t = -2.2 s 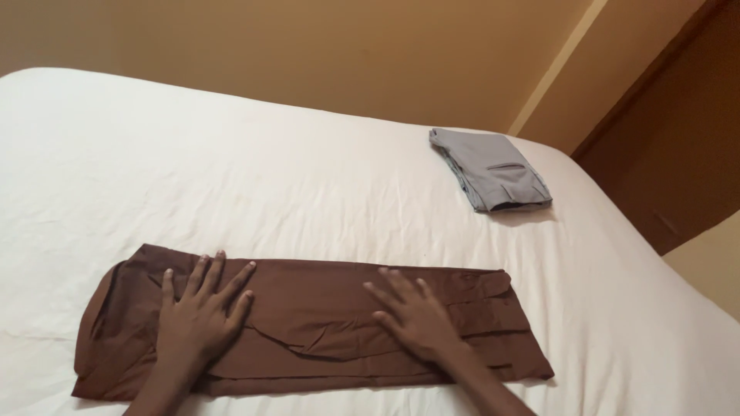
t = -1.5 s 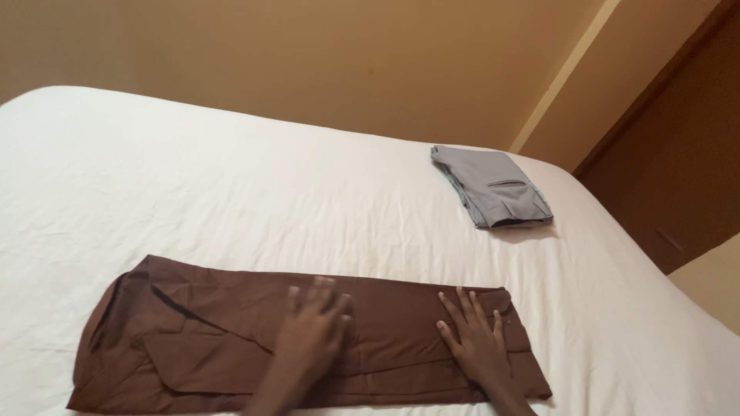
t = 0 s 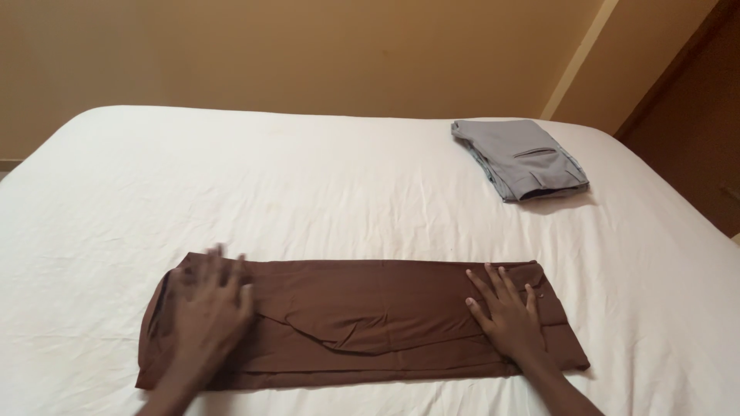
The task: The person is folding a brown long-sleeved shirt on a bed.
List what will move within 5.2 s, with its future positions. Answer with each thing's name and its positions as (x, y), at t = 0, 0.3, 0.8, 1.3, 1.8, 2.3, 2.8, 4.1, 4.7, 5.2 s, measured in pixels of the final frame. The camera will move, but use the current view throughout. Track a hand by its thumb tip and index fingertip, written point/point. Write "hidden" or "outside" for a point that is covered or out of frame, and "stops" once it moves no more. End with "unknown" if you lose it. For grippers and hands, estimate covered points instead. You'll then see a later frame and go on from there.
left hand: (246, 287)/(236, 254) (381, 305)/(371, 267) (336, 309)/(335, 278) (299, 306)/(300, 272) stops
right hand: (468, 305)/(471, 271) (470, 302)/(474, 270) (466, 300)/(469, 267) (403, 292)/(407, 267) (422, 301)/(428, 265) (428, 298)/(429, 274) (462, 299)/(463, 268) (479, 309)/(483, 277) (366, 314)/(361, 284) (517, 306)/(518, 280)

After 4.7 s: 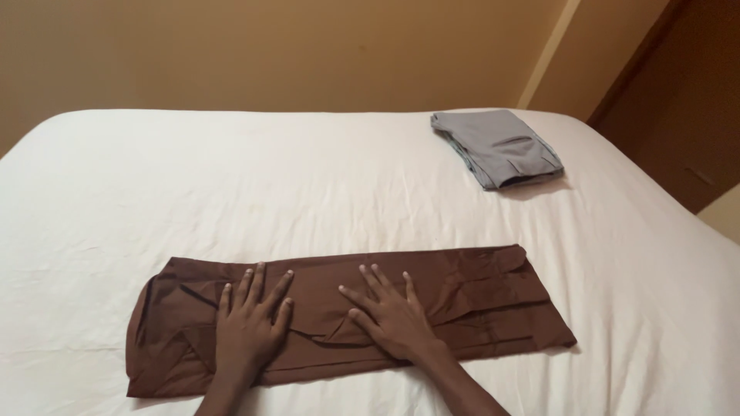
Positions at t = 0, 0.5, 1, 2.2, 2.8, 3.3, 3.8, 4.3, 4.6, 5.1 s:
brown long-sleeved shirt: (347, 317) (347, 317) (349, 316) (380, 307) (361, 309) (378, 306) (395, 307) (375, 309) (373, 311) (365, 311)
left hand: (289, 302)/(288, 270) (289, 303)/(287, 271) (289, 303)/(287, 270) (293, 302)/(304, 273) (403, 250)/(440, 274) (452, 243)/(475, 261) (512, 254)/(501, 271) (490, 323)/(478, 282) (477, 312)/(477, 302) (470, 314)/(475, 296)
right hand: (355, 307)/(349, 279) (502, 288)/(501, 262) (512, 283)/(543, 286) (523, 277)/(535, 264) (431, 280)/(429, 261) (482, 255)/(479, 255) (565, 256)/(532, 261) (535, 275)/(542, 270) (525, 288)/(549, 282) (497, 267)/(503, 247)

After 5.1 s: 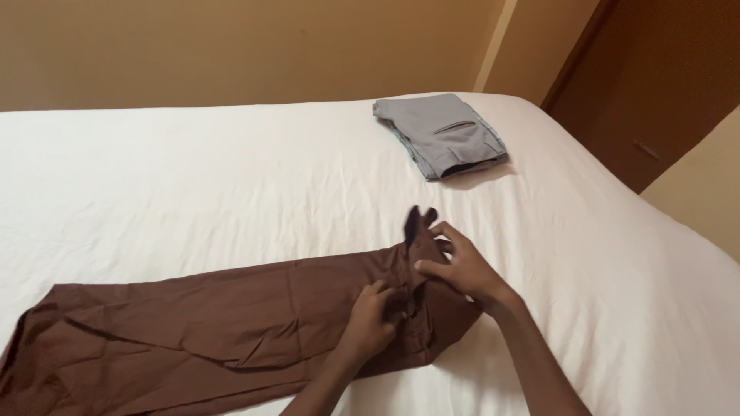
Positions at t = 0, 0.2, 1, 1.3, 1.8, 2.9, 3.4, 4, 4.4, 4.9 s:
brown long-sleeved shirt: (249, 333) (229, 336) (216, 334) (223, 331) (208, 338) (201, 343) stops
left hand: (398, 314)/(403, 295) (380, 289)/(389, 280) (317, 287)/(315, 264) (305, 289)/(311, 273) (299, 288)/(277, 275) (297, 314)/(300, 290) (329, 297)/(294, 259) (326, 297)/(295, 265) (304, 291)/(266, 266) (317, 299)/(290, 272)
right hand: (416, 265)/(424, 242) (383, 273)/(387, 251) (334, 289)/(334, 255) (316, 301)/(320, 263) (321, 297)/(322, 265) (347, 283)/(351, 254) (341, 278)/(354, 245) (343, 285)/(355, 252) (377, 266)/(388, 246) (324, 295)/(333, 262)

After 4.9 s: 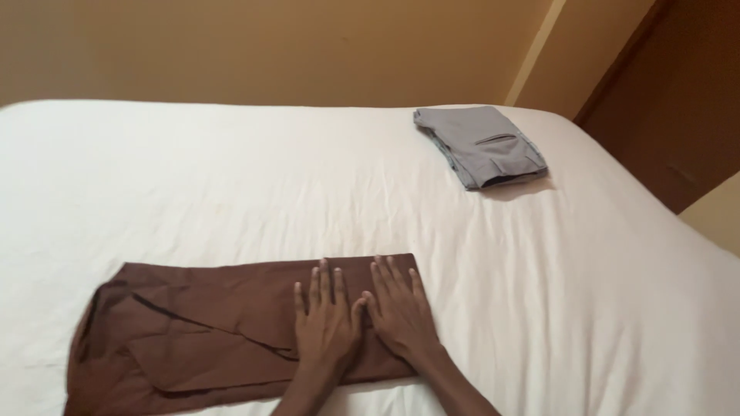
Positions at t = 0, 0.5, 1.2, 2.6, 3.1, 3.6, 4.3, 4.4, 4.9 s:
brown long-sleeved shirt: (252, 330) (252, 330) (252, 330) (267, 322) (244, 327) (226, 315) (190, 313) (190, 312) (245, 313)
left hand: (360, 297)/(334, 269) (360, 302)/(337, 270) (350, 299)/(331, 267) (395, 305)/(392, 297) (388, 282)/(366, 278) (204, 270)/(213, 276) (117, 291)/(132, 280) (128, 279)/(133, 282) (189, 278)/(180, 279)
right hand: (366, 295)/(376, 263) (374, 295)/(383, 262) (357, 303)/(365, 267) (425, 289)/(444, 266) (407, 269)/(392, 264) (329, 281)/(329, 270) (257, 283)/(269, 294) (256, 284)/(263, 293) (309, 293)/(312, 285)

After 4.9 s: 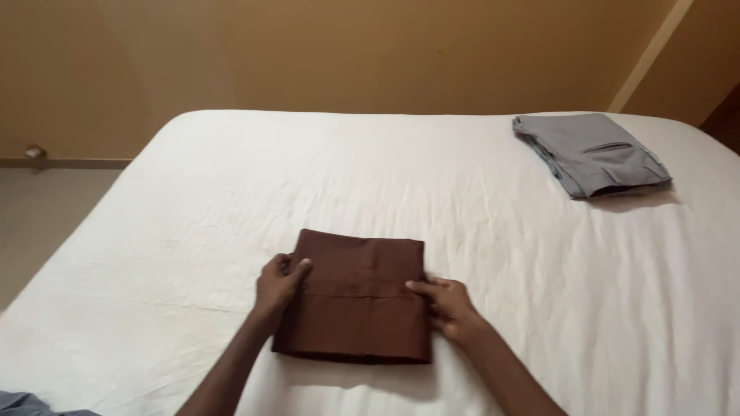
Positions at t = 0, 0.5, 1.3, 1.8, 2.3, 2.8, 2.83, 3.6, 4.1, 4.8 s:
brown long-sleeved shirt: (354, 296) (436, 311) (431, 314) stops
left hand: (308, 261)/(297, 262) (388, 273)/(371, 265) (418, 292)/(396, 259) (424, 298)/(407, 259) (421, 295)/(400, 260) (420, 297)/(400, 263) (418, 295)/(400, 262) (422, 295)/(401, 252) (410, 287)/(377, 249) (413, 285)/(389, 253)
right hand: (408, 285)/(408, 279) (497, 289)/(500, 291) (486, 250)/(481, 244) (487, 292)/(509, 277) (449, 298)/(466, 266) (432, 280)/(448, 256) (424, 283)/(440, 257) (481, 291)/(499, 269) stops

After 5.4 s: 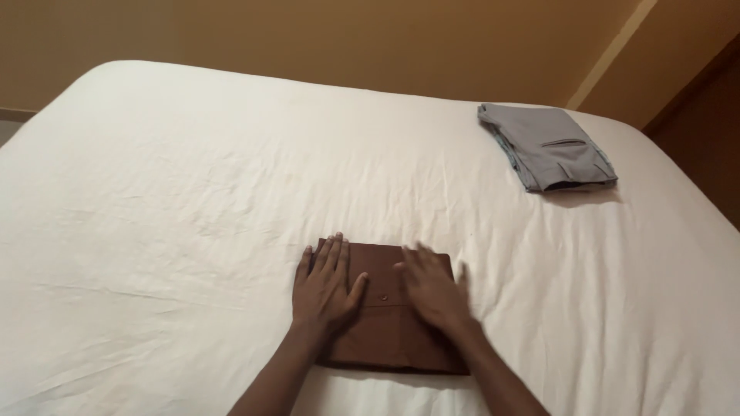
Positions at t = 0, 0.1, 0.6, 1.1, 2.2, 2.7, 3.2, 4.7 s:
left hand: (365, 274)/(342, 239) (365, 274)/(343, 239) (365, 274)/(346, 240) (362, 274)/(342, 240) (385, 296)/(384, 265) (388, 319)/(368, 266) (384, 313)/(357, 264) (372, 306)/(348, 254)
right hand: (395, 272)/(409, 246) (417, 268)/(422, 250) (422, 271)/(426, 244) (430, 278)/(426, 253) (426, 298)/(441, 267) (424, 300)/(441, 267) (437, 303)/(456, 270) (440, 305)/(463, 276)

